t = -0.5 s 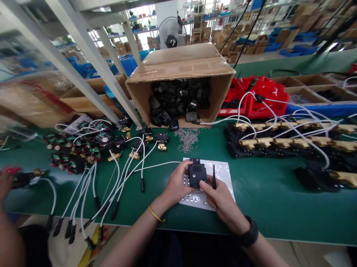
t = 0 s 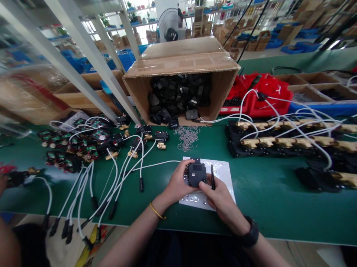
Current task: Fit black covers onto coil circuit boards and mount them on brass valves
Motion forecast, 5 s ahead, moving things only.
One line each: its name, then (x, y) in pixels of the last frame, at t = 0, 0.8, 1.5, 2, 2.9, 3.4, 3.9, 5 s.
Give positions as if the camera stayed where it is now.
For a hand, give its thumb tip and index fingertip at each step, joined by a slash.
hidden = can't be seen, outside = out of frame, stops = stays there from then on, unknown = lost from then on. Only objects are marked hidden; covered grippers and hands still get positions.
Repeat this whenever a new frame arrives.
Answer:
black tweezers: (213, 178) (220, 177) (228, 176) (227, 179) (226, 178) (238, 157) (233, 155) hidden
black plastic cover: (197, 175) (221, 163) (221, 160) (221, 160) (221, 160) (221, 160) (227, 165) (196, 172)
right hand: (199, 183)/(200, 174) (217, 168)/(222, 153) (212, 175)/(210, 172) (211, 177)/(206, 173) (209, 176)/(206, 173) (233, 160)/(239, 154) (230, 164)/(219, 156) unknown

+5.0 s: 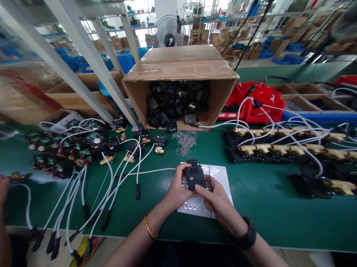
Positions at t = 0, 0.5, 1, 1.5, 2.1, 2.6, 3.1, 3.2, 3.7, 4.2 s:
black tweezers: hidden (225, 173) (235, 219) (227, 198) (219, 179) (215, 198) (215, 191) (215, 190) hidden hidden
brass valve with circuit board and white cable: (194, 176) (205, 163) (197, 183) (197, 183) (197, 183) (197, 183) (199, 181) stops
black plastic cover: (196, 178) (203, 167) hidden hidden hidden hidden hidden hidden hidden hidden
left hand: (200, 190)/(190, 167) (193, 214)/(194, 196) (172, 159)/(177, 155) (178, 155)/(179, 156) (184, 164)/(184, 162) (192, 165)/(192, 164) (191, 174)/(192, 174) (191, 174)/(193, 175) (189, 178)/(196, 177) (178, 151)/(177, 150)

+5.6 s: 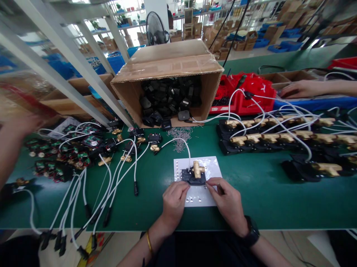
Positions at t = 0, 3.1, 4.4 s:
black tweezers: (215, 188) hidden (189, 169)
brass valve with circuit board and white cable: (155, 140) hidden (175, 170)
left hand: (187, 189)/(190, 188) (166, 135)/(151, 131) (181, 180)/(169, 164)

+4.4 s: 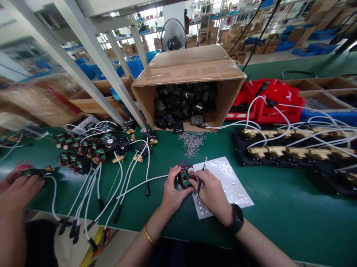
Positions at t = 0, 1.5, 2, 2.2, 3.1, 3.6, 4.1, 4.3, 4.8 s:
black tweezers: (202, 177) (216, 176) (218, 178) (216, 177) (211, 180) (211, 180) hidden hidden hidden
brass valve with circuit board and white cable: (186, 176) (187, 199) (184, 178) (186, 179) (186, 179) (186, 179) (183, 174) (183, 173) (186, 176)
black plastic cover: (197, 119) (197, 119) (197, 119) (197, 119) (197, 119) (197, 119) (197, 119) (194, 116) (217, 148)
left hand: (192, 188)/(181, 169) (192, 217)/(194, 190) (191, 192)/(179, 169) (193, 192)/(179, 170) (194, 190)/(182, 170) (194, 190)/(181, 170) (185, 183)/(182, 172) (183, 183)/(181, 173) (190, 185)/(180, 166)
right hand: (193, 180)/(192, 178) (203, 174)/(203, 177) (207, 176)/(210, 175) (211, 175)/(210, 176) (200, 178)/(201, 178) (199, 178)/(200, 178) (201, 166)/(193, 163) (195, 122)/(197, 113) (214, 135)/(204, 133)

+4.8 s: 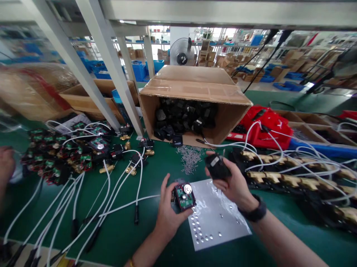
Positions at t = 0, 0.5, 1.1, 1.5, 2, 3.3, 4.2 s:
black tweezers: hidden (214, 188) (208, 199) (203, 207) (205, 207) hidden (217, 189)
brass valve with circuit board and white cable: (184, 196) (197, 204) (189, 210) (185, 210) (185, 208) (194, 197) (194, 197)
black plastic cover: (218, 168) (210, 200) (195, 205) (187, 205) (186, 211) hidden hidden
left hand: (189, 207)/(179, 184) (205, 221)/(202, 195) (194, 222)/(190, 194) (183, 200)/(185, 188) (181, 209)/(181, 193) (180, 174)/(181, 174) (184, 194)/(187, 195)
right hand: (219, 156)/(207, 151) (213, 194)/(204, 187) (192, 212)/(193, 193) (189, 214)/(188, 210) (191, 216)/(189, 201) (197, 165)/(198, 166) (211, 193)/(208, 191)

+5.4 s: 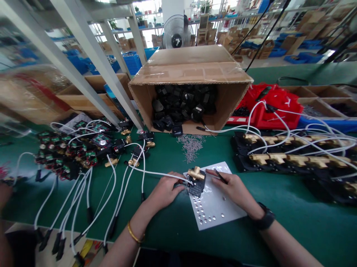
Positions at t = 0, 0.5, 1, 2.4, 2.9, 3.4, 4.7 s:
black tweezers: (220, 177) (225, 184) (230, 194) (208, 199) (210, 208) (219, 203) (219, 191)
left hand: (184, 184)/(188, 181) (186, 162)/(186, 163) (193, 164)/(193, 164) (189, 166)/(192, 169) (190, 172)/(194, 170) (185, 186)/(194, 166) (194, 189)/(195, 169)
right hand: (212, 174)/(207, 169) (199, 152)/(198, 152) (211, 191)/(211, 190) (207, 198)/(202, 198) (211, 204)/(202, 194) (215, 197)/(212, 193) (207, 189)/(207, 189)

